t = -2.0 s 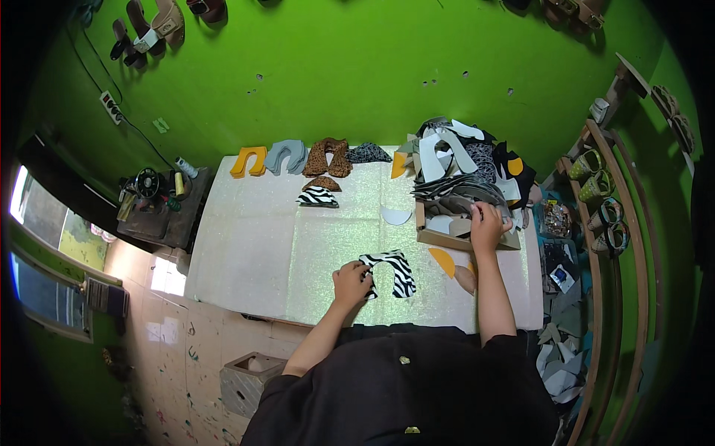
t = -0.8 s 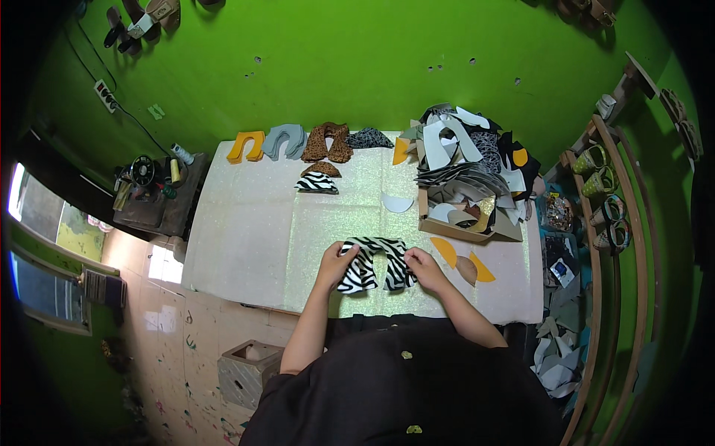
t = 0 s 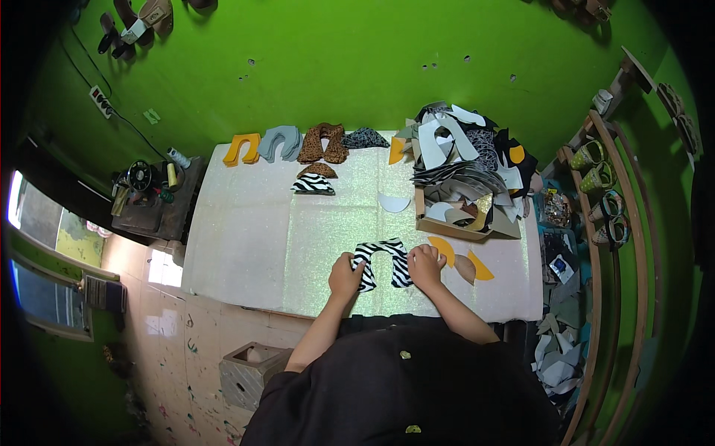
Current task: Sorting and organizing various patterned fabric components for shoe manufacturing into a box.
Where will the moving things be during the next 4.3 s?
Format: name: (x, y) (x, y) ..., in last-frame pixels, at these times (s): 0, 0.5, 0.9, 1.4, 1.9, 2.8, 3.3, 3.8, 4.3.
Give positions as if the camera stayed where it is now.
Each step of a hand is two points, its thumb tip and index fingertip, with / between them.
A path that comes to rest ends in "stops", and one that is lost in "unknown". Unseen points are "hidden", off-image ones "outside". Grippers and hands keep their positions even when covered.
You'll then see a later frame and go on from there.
zebra-print U-shaped fabric piece: (382, 246) (382, 245) (397, 269) (397, 269) (397, 269) hidden hidden hidden hidden
zebra-print U-shaped fabric piece with green edge: hidden hidden (460, 192) (461, 201) (466, 200) (370, 239) (380, 248) stops
left hand: (363, 264)/(352, 258) (373, 270)/(374, 263) (371, 269)/(373, 260) (395, 254)/(395, 244) (431, 231)/(438, 203) (375, 235)/(385, 236) (363, 259)/(357, 256) (373, 266)/(352, 247) (371, 264)/(355, 246)
right hand: (410, 259)/(411, 257) (399, 264)/(396, 257) (472, 198)/(475, 194) (473, 205)/(475, 203) (507, 190)/(505, 180) (393, 283)/(387, 265) (402, 262)/(408, 265) (396, 271)/(413, 250) (394, 270)/(405, 248)

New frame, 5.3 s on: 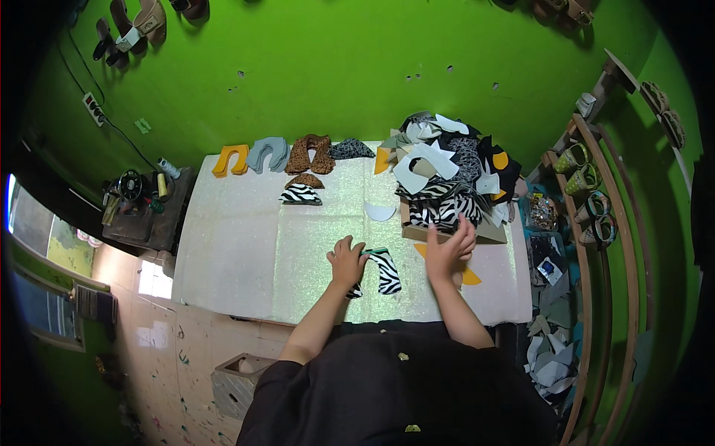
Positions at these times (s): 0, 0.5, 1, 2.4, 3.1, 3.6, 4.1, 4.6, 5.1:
zebra-print U-shaped fabric piece: (449, 207) (454, 207) (365, 253) (359, 251) (324, 250) stops
zebra-print U-shaped fabric piece: hidden hidden hidden hidden (444, 205) (446, 202) (457, 170) (333, 227) (305, 253)
left hand: (368, 258)/(363, 246) (370, 247)/(358, 229) (354, 262)/(351, 258) (355, 277)/(343, 268) (325, 273)/(313, 265) (335, 252)/(331, 244) (341, 250)/(340, 243) (346, 254)/(342, 232) (302, 256)/(309, 249)
right hand: (430, 230)/(452, 219) (466, 216)/(468, 206) (390, 265)/(388, 255) (387, 278)/(404, 264) (369, 256)/(380, 242) (437, 225)/(437, 209) (468, 186)/(480, 183) (353, 230)/(355, 231) (343, 260)/(341, 240)

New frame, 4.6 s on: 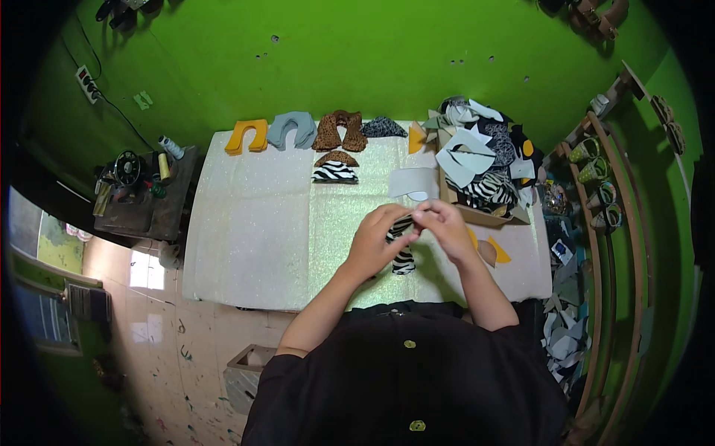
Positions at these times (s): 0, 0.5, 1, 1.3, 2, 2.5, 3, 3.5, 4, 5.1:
zebra-print U-shaped fabric piece: (409, 206) (380, 236) (381, 215) (379, 227) (376, 234) (377, 233) (392, 231) (392, 231) (392, 231) hidden
zebra-print U-shaped fabric piece: hidden hidden hidden hidden hidden (484, 187) (484, 187) (485, 182) (481, 154) (378, 233)
left hand: (410, 235)/(405, 212) (363, 239)/(369, 231) (353, 227)/(351, 224) (357, 239)/(349, 233) (360, 253)/(347, 238) (360, 254)/(351, 241) (362, 246)/(355, 234) (391, 234)/(386, 225) (421, 226)/(417, 205) (358, 246)/(348, 236)
right hand: (420, 210)/(419, 211) (404, 242)/(401, 221) (405, 221)/(404, 221) (400, 232)/(403, 225) (401, 249)/(398, 242) (398, 254)/(400, 240) (477, 208)/(478, 189) (482, 201)/(486, 183) (495, 173)/(500, 166) (394, 240)/(400, 241)

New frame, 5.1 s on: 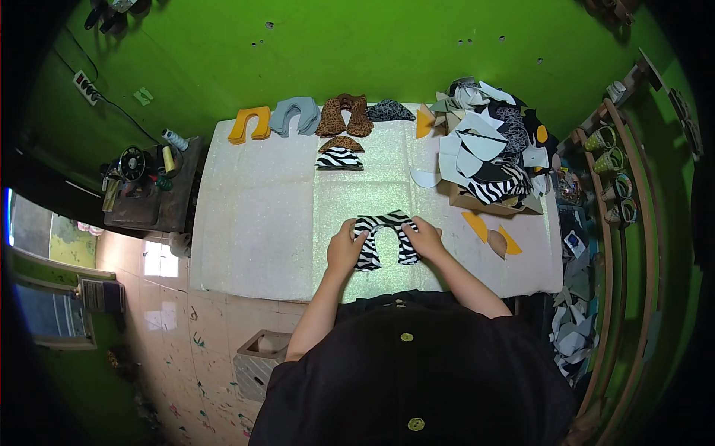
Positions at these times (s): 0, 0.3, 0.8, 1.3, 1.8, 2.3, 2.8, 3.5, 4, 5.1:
zebra-print U-shaped fabric piece: hidden hidden (497, 184) (498, 180) (477, 144) (388, 205) (387, 222) stops
zebra-print U-shaped fabric piece: hidden hidden hidden hidden hidden hidden (500, 182) (500, 182) (497, 164) (397, 219)
left hand: (365, 233)/(355, 223) (367, 235)/(356, 222) (372, 239)/(367, 224) (379, 245)/(373, 225) (378, 224)/(363, 199) (361, 209)/(363, 211) (366, 232)/(359, 232) (367, 234)/(366, 226) (375, 226)/(376, 220) (389, 225)/(388, 219)
right hand: (402, 227)/(409, 228) (405, 236)/(411, 236) (405, 241)/(407, 225) (456, 184)/(458, 173) (492, 162)/(493, 154) (403, 224)/(402, 217) (406, 235)/(409, 224) (460, 210)/(465, 197) (516, 178)/(516, 171) (413, 230)/(411, 199)

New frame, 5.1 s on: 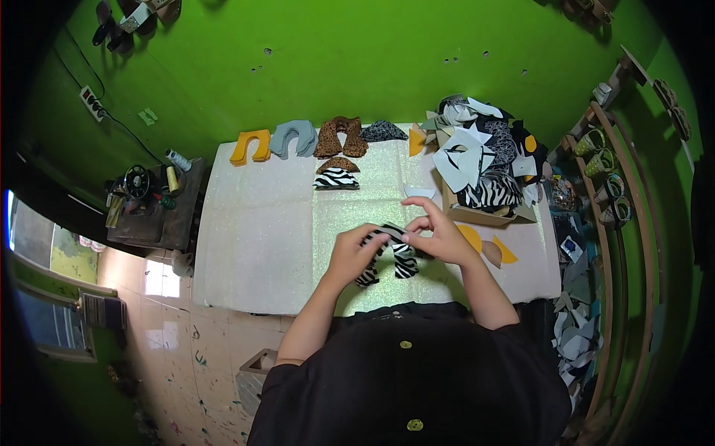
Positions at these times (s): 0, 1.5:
left hand: (384, 238)/(382, 233) (377, 254)/(365, 236)
right hand: (406, 242)/(404, 213) (395, 261)/(401, 241)

